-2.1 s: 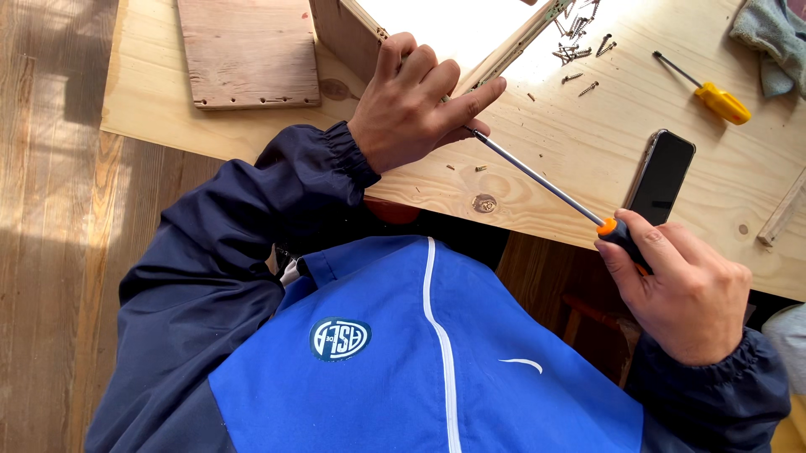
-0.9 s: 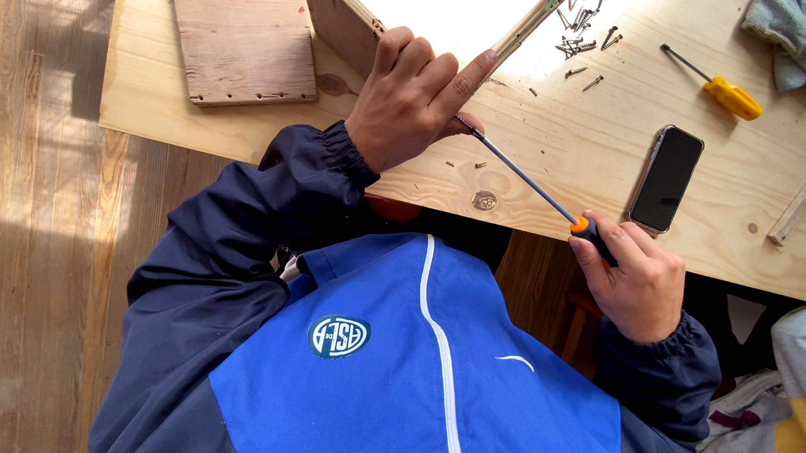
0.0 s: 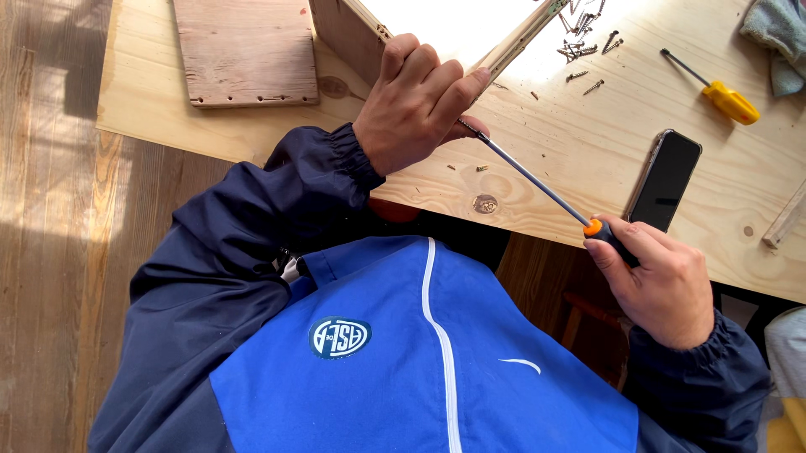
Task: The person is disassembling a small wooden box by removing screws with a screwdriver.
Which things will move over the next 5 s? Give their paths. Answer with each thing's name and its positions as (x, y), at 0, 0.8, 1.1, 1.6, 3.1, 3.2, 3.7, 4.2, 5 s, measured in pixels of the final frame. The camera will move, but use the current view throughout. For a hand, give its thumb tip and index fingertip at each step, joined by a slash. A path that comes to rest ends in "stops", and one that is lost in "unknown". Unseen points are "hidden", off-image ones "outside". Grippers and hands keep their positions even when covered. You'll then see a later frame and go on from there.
long screwdriver with black and orange handle: (577, 215) (577, 218) (578, 214) (570, 225) (564, 218) (573, 212) (560, 231) (563, 225) (557, 230)
left hand: (497, 132)/(481, 72) (493, 137)/(482, 73) (495, 138)/(481, 74) (489, 136)/(480, 74) (490, 147)/(477, 75) (491, 145)/(477, 74) (493, 145)/(477, 71) (491, 147)/(478, 72) (482, 154)/(479, 73)
right hand: (592, 240)/(599, 219) (588, 266)/(587, 239) (596, 238)/(613, 215) (596, 247)/(606, 280) (561, 266)/(581, 261) (573, 240)/(589, 229) (581, 243)/(554, 269) (573, 253)/(581, 236) (553, 278)/(566, 265)

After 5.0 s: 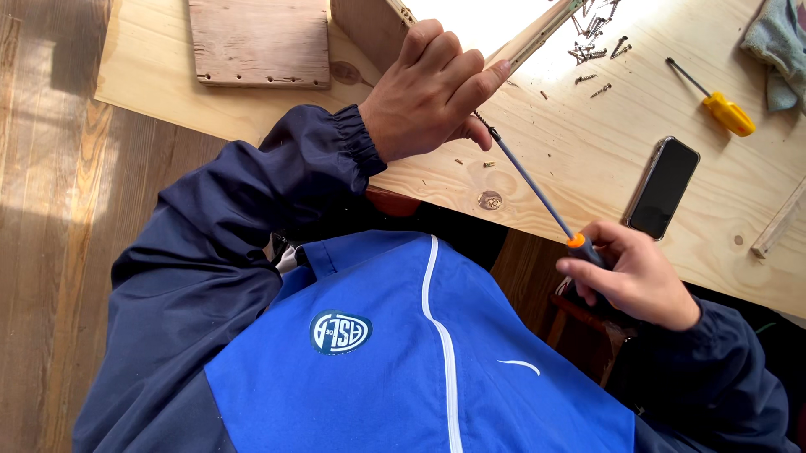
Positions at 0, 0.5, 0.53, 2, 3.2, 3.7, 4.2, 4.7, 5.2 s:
long screwdriver with black and orange handle: (564, 228) (572, 219) (572, 220) (560, 225) (563, 220) (564, 215) (561, 214) (573, 211) (558, 222)
partly disassembled wooden box: (440, 37) (441, 35) (441, 35) (442, 30) (436, 34) (438, 28) (445, 19) (443, 24) (441, 24)
left hand: (501, 147)/(503, 64) (500, 143)/(502, 62) (500, 143)/(503, 62) (478, 83)/(497, 58) (479, 80)/(517, 48) (480, 78)/(512, 59) stops
right hand: (559, 275)/(571, 262) (579, 241)/(588, 231) (581, 241)/(587, 232) (570, 245)/(568, 241) (566, 242)/(579, 227) (555, 251)/(578, 252) (575, 234)/(577, 227) (573, 223)/(593, 218) (573, 240)/(566, 253)

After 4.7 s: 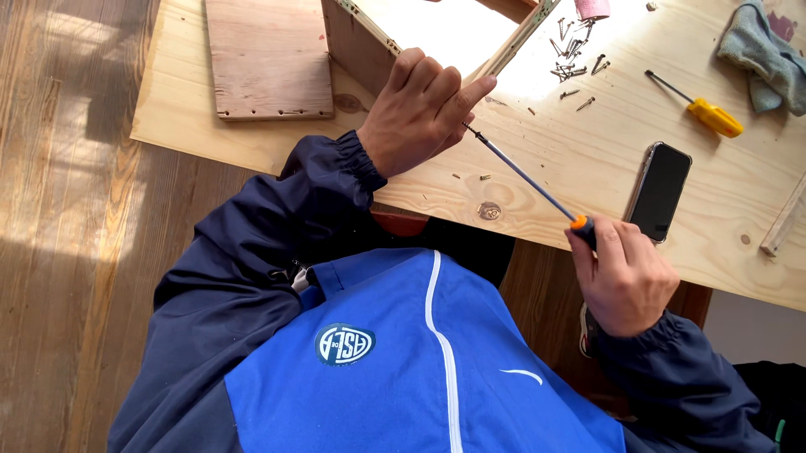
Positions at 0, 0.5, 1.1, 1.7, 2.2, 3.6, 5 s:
long screwdriver with black and orange handle: (565, 213) (554, 224) (565, 209) (562, 217) (560, 212) (563, 207) (556, 214)
right hand: (567, 223)/(586, 218) (569, 240)/(564, 253) (569, 225)/(594, 208) (564, 261)/(578, 252) (572, 231)/(586, 217) (561, 232)/(583, 226) (551, 250)/(571, 246)

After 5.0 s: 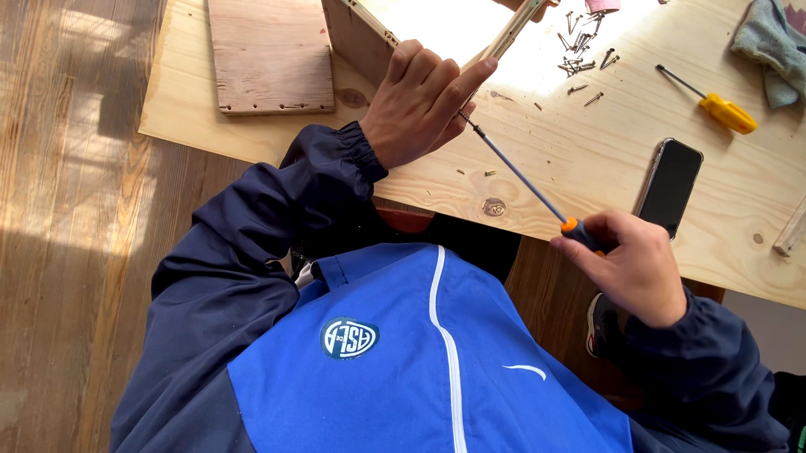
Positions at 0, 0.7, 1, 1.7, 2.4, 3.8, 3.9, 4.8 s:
long screwdriver with black and orange handle: (558, 215) (562, 208) (558, 213) (568, 202) (570, 199) (557, 211) (556, 214) (563, 213)
right hand: (552, 252)/(573, 248) (577, 224)/(582, 228) (574, 225)/(560, 248) (578, 220)/(595, 211) (571, 214)/(604, 203) (578, 220)/(582, 251) (575, 222)/(561, 248) (581, 225)/(566, 252)

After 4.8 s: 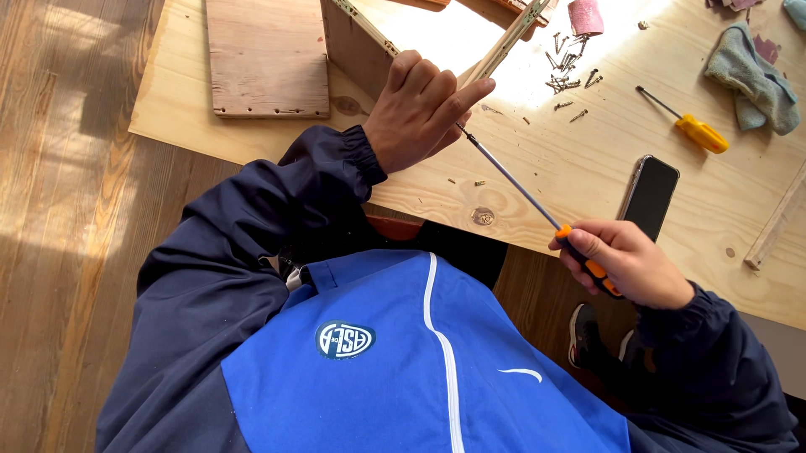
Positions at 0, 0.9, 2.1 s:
long screwdriver with black and orange handle: (552, 221) (552, 216) (590, 185)
right hand: (568, 233)/(554, 259) (569, 228)/(549, 251) (567, 215)/(566, 214)

